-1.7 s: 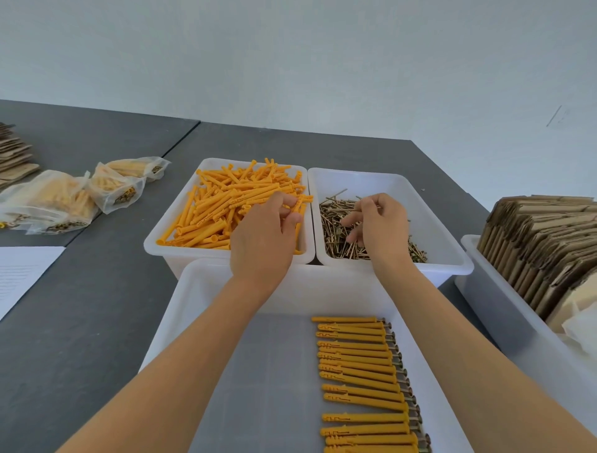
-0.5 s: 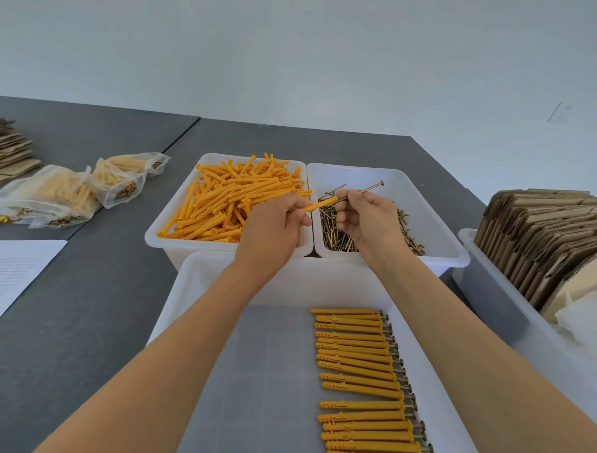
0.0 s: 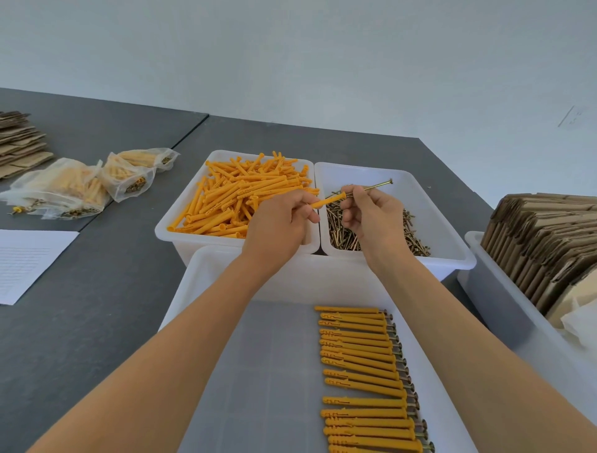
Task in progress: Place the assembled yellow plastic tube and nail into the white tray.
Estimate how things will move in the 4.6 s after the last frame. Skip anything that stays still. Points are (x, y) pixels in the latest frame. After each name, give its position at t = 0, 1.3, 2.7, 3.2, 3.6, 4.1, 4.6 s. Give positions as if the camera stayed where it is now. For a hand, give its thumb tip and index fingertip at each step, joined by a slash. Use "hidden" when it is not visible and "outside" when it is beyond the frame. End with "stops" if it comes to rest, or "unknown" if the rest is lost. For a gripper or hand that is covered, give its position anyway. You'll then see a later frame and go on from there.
yellow plastic tube: (319, 204) (231, 303) (264, 303) stops
yellow plastic tube: hidden hidden (292, 200) (300, 206) (294, 191) (268, 242) (233, 315)
metal nail: hidden hidden (344, 227) (337, 177) (300, 175) hidden hidden
left hand: (306, 204)/(320, 203) (273, 177)/(286, 178) (293, 202)/(294, 200) (301, 206)/(300, 202) (294, 191)/(292, 191) (260, 157)/(281, 170) (264, 166)/(282, 175)
right hand: (358, 191)/(341, 191) (233, 299)/(227, 292) (343, 226)/(345, 236) (342, 171)/(354, 159) (303, 180)/(308, 177) (260, 246)/(267, 257) (242, 305)/(235, 296)

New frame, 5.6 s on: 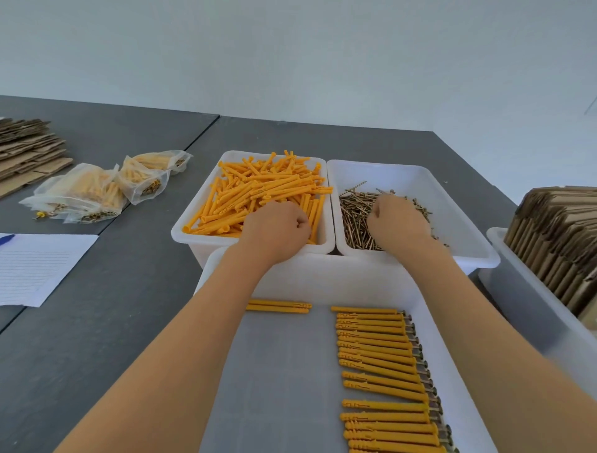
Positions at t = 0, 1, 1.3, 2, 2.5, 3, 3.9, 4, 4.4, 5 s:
yellow plastic tube: (302, 219) (308, 201) (306, 195) (311, 188) (321, 193) (305, 193) (252, 313) (252, 313) (278, 314) (278, 314)
metal nail: hidden (357, 186) (350, 173) (346, 164) (341, 174) (299, 170) hidden hidden hidden hidden
left hand: (298, 220)/(304, 232) (291, 203)/(308, 202) (305, 196)/(310, 194) (323, 190)/(308, 207) (325, 192)/(308, 209) (304, 175)/(316, 194) (267, 168)/(282, 174) (272, 174)/(287, 177) (297, 200)/(306, 201) (299, 221)/(301, 219)
right hand: (379, 216)/(379, 223) (391, 167)/(374, 174) (388, 159)/(373, 160) (385, 138)/(388, 138) (363, 152)/(361, 153) (302, 205)/(304, 216) (267, 300)/(259, 294) (264, 304)/(259, 296) (378, 204)/(378, 213) (420, 238)/(417, 238)

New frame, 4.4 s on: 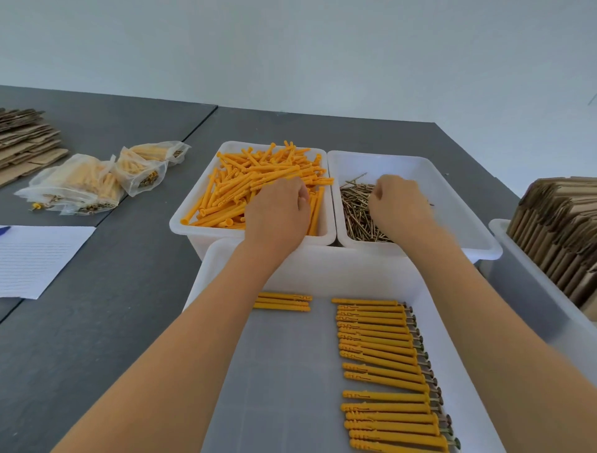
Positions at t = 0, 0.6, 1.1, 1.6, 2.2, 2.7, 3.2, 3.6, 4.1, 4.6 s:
yellow plastic tube: hidden hidden (300, 195) (316, 194) (319, 189) (311, 172) (249, 317) (250, 310) (274, 311) (274, 311)
metal nail: hidden hidden (415, 214) (364, 168) (340, 169) (339, 118) (231, 315) (233, 310) hidden hidden
left hand: (297, 191)/(306, 193) (300, 213)/(301, 211) (299, 201)/(301, 199) (314, 198)/(316, 195) (317, 192)/(321, 190) (280, 165)/(300, 165) (276, 159)/(297, 162) (283, 163)/(299, 167) (300, 209)/(300, 187) (284, 203)/(301, 202)
right hand: (380, 195)/(380, 205) (422, 230)/(418, 229) (419, 208)/(428, 226) (399, 139)/(384, 156) (321, 175)/(328, 170) (311, 156)/(302, 174) (255, 320)/(260, 301) (253, 307)/(257, 295) (388, 211)/(391, 218) (397, 228)/(393, 226)

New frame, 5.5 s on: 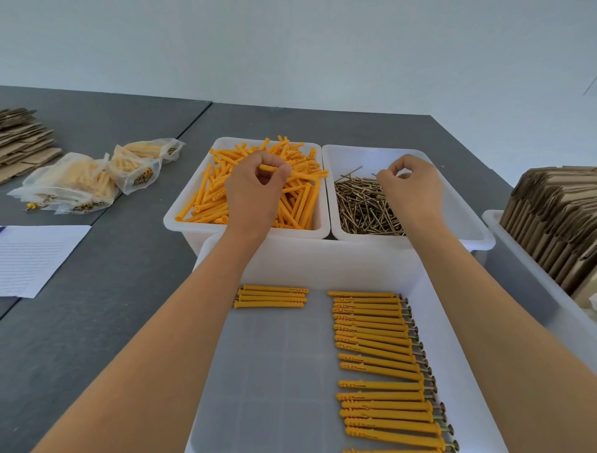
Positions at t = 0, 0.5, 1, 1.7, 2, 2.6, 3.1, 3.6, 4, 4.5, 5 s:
yellow plastic tube: (280, 171) (292, 170) (290, 172) (296, 169) (300, 175) (242, 317) (269, 311) stops
metal nail: (384, 174) (362, 160) (360, 160) (325, 145) (321, 141) (227, 315) hidden hidden hidden hidden hidden
yellow plastic tube: hidden hidden hidden hidden hidden hidden hidden hidden (302, 197) (305, 191) (303, 180)
metal nail: hidden hidden hidden hidden hidden hidden hidden hidden (373, 202) (351, 160) (304, 158)
left hand: (285, 163)/(285, 166) (277, 171)/(292, 163) (274, 171)/(289, 165) (285, 168)/(303, 170) (294, 169)/(305, 183) (268, 164)/(283, 164) (258, 177)/(277, 173) (308, 211)/(305, 198) (304, 206)/(306, 200) (316, 194)/(320, 191) (303, 168)/(305, 170)
right hand: (385, 174)/(385, 178) (390, 164)/(406, 161) (387, 161)/(404, 155) (326, 149)/(301, 158) (311, 171)/(299, 177) (248, 309)/(249, 306) (257, 241)/(280, 254) (361, 224)/(377, 226) (377, 202)/(379, 211) (386, 132)/(361, 151) (309, 172)/(312, 183)

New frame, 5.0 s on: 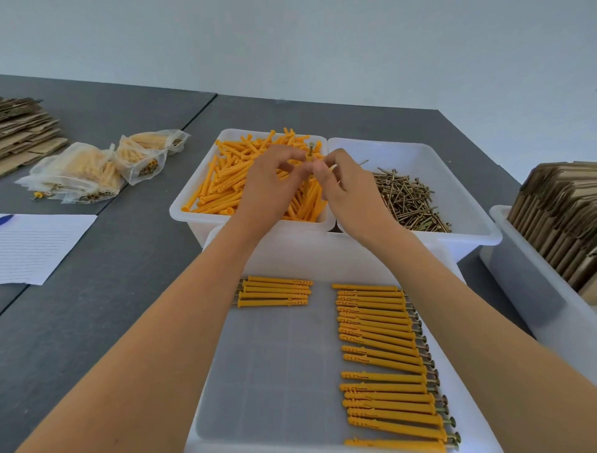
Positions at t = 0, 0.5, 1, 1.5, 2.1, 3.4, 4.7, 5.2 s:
yellow plastic tube: (309, 172) (289, 193) (245, 321) (272, 309) stops
metal nail: (311, 149) (290, 147) (227, 318) hidden hidden hidden hidden hidden
yellow plastic tube: hidden hidden hidden hidden (325, 202) (299, 161) (314, 184) (292, 173)
metal nail: hidden hidden hidden hidden hidden (392, 173) (353, 160) (308, 116)
left hand: (310, 160)/(311, 162) (285, 135)/(309, 154) (272, 139)/(291, 147) (286, 164)/(301, 169) (324, 212)/(321, 213) (296, 163)/(308, 168) (322, 178)/(320, 188) (296, 149)/(310, 158)
right hand: (316, 164)/(318, 175) (287, 178)/(287, 194) (252, 311)/(258, 308) (240, 291)/(270, 290) (374, 212)/(388, 221) (406, 179)/(408, 194) (340, 165)/(333, 170) (306, 177)/(304, 172)

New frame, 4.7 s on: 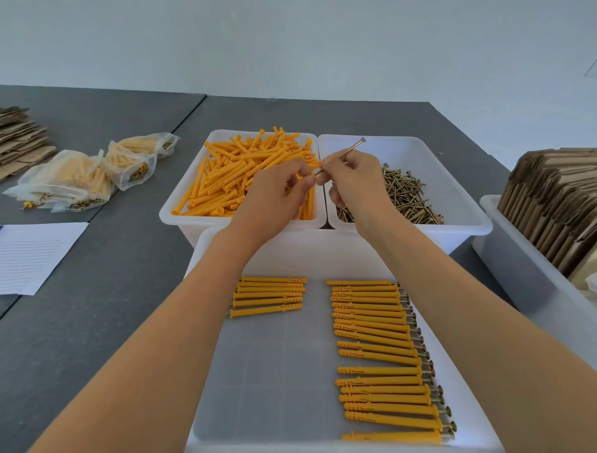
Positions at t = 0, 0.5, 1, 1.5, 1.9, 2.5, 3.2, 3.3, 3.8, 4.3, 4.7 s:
yellow plastic tube: (303, 182) (280, 172) (291, 177) (279, 327) (244, 326) (247, 317) (266, 313) stops
metal nail: (340, 156) (293, 114) (301, 139) (256, 245) (219, 333) (222, 319) hidden hidden hidden hidden hidden
yellow plastic tube: hidden hidden hidden hidden hidden hidden hidden hidden (312, 196) (296, 173) (315, 180)
metal nail: hidden hidden hidden hidden hidden hidden hidden hidden (369, 190) (364, 145) (364, 148)
left hand: (311, 176)/(309, 185) (283, 148)/(298, 156) (293, 147)/(313, 155) (256, 136)/(279, 144) (258, 137)/(281, 145) (259, 138)/(281, 145) (303, 197)/(301, 188) (308, 202)/(304, 189) (313, 206)/(307, 205) (299, 169)/(289, 187) (317, 178)/(314, 182)
right hand: (328, 162)/(321, 167) (294, 175)/(292, 170) (288, 171)/(286, 187) (278, 319)/(292, 318) (254, 326)/(260, 305) (256, 310)/(262, 302) (368, 210)/(379, 218) (366, 212)/(374, 219) (373, 192)/(377, 202) (366, 158)/(360, 161) (357, 143)/(332, 155)

